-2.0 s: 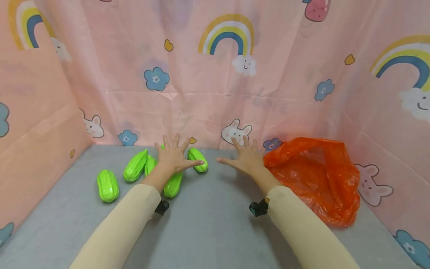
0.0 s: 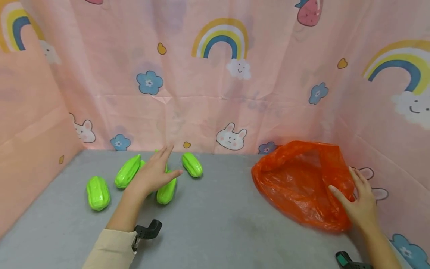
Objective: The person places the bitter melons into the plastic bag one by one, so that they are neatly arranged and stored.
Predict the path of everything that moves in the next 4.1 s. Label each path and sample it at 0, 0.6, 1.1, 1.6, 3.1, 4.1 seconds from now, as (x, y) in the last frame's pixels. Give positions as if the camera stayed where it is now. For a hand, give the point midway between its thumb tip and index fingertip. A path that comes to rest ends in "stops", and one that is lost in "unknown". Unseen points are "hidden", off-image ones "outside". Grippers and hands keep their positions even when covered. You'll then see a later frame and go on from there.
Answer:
orange-red plastic bag: (305, 184) (301, 185) (298, 185) (292, 184) (281, 183) (281, 184)
green bitter melon: (167, 189) (167, 189) (167, 189) (169, 187) (173, 179) (188, 175)
left hand: (185, 156) (186, 164) (183, 172) (182, 177) (182, 166) (199, 166)
right hand: (346, 176) (337, 181) (331, 183) (326, 181) (319, 182) (316, 182)

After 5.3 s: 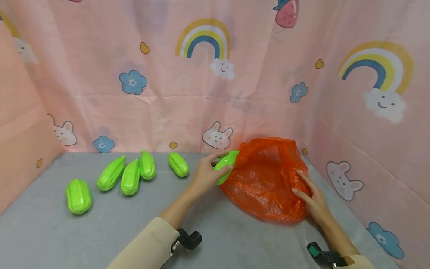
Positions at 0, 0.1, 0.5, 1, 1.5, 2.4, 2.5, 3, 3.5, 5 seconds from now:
green bitter melon: (226, 167) (230, 167) (247, 171) (260, 178) (265, 186) (269, 193) (270, 194) (266, 191) (272, 196) (271, 197)
left hand: (237, 159) (242, 159) (260, 163) (273, 170) (278, 178) (283, 187) (283, 189) (277, 186) (284, 192) (250, 162)
right hand: (300, 178) (300, 178) (299, 178) (300, 177) (302, 175) (307, 174) (308, 175) (308, 176) (309, 177) (308, 171)

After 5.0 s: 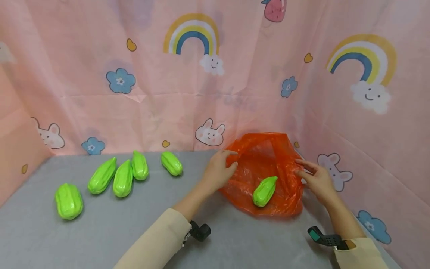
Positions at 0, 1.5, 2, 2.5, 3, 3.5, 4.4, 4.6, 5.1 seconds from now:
green bitter melon: (171, 164) (171, 164) (174, 161) (175, 160) (173, 160) (173, 158) (206, 154) (213, 158) (230, 161)
left hand: (243, 158) (187, 151) (183, 153) (184, 155) (180, 154) (182, 156) (214, 152) (221, 154) (237, 158)

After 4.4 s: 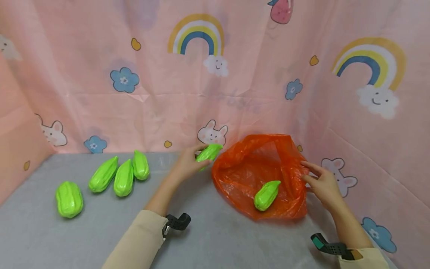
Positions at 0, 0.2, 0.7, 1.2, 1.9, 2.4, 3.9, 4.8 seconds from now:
green bitter melon: (209, 155) (216, 159) (232, 163) (245, 167) (249, 169) (252, 178) (255, 185) (254, 187)
left hand: (217, 153) (223, 156) (240, 160) (252, 163) (256, 165) (260, 174) (264, 180) (222, 158)

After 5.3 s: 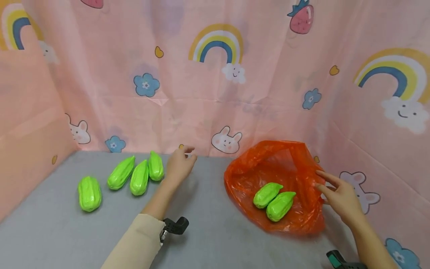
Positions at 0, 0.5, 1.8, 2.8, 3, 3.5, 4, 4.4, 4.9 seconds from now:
green bitter melon: (156, 166) (156, 166) hidden (175, 170) (175, 168) (174, 166) (172, 166) (175, 166) (182, 164)
left hand: (202, 151) (188, 145) (174, 159) (185, 160) (182, 160) (186, 162) (182, 161) (184, 159) (190, 156)

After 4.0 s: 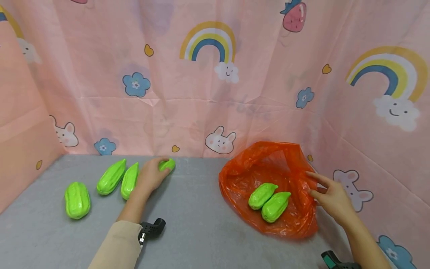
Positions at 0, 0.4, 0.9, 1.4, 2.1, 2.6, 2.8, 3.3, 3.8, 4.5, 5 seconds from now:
green bitter melon: (165, 168) (168, 168) (175, 166) (176, 171) (172, 167) (181, 162) (187, 161) (212, 164) (232, 166) (250, 171) (253, 177)
left hand: (176, 162) (178, 160) (184, 157) (186, 162) (182, 162) (189, 156) (195, 155) (222, 158) (240, 160) (256, 164) (259, 169)
right hand: (311, 181) (312, 181) (312, 180) (312, 181) (312, 180) (310, 179) (310, 179) (313, 179) (317, 180) (320, 179) (321, 179)

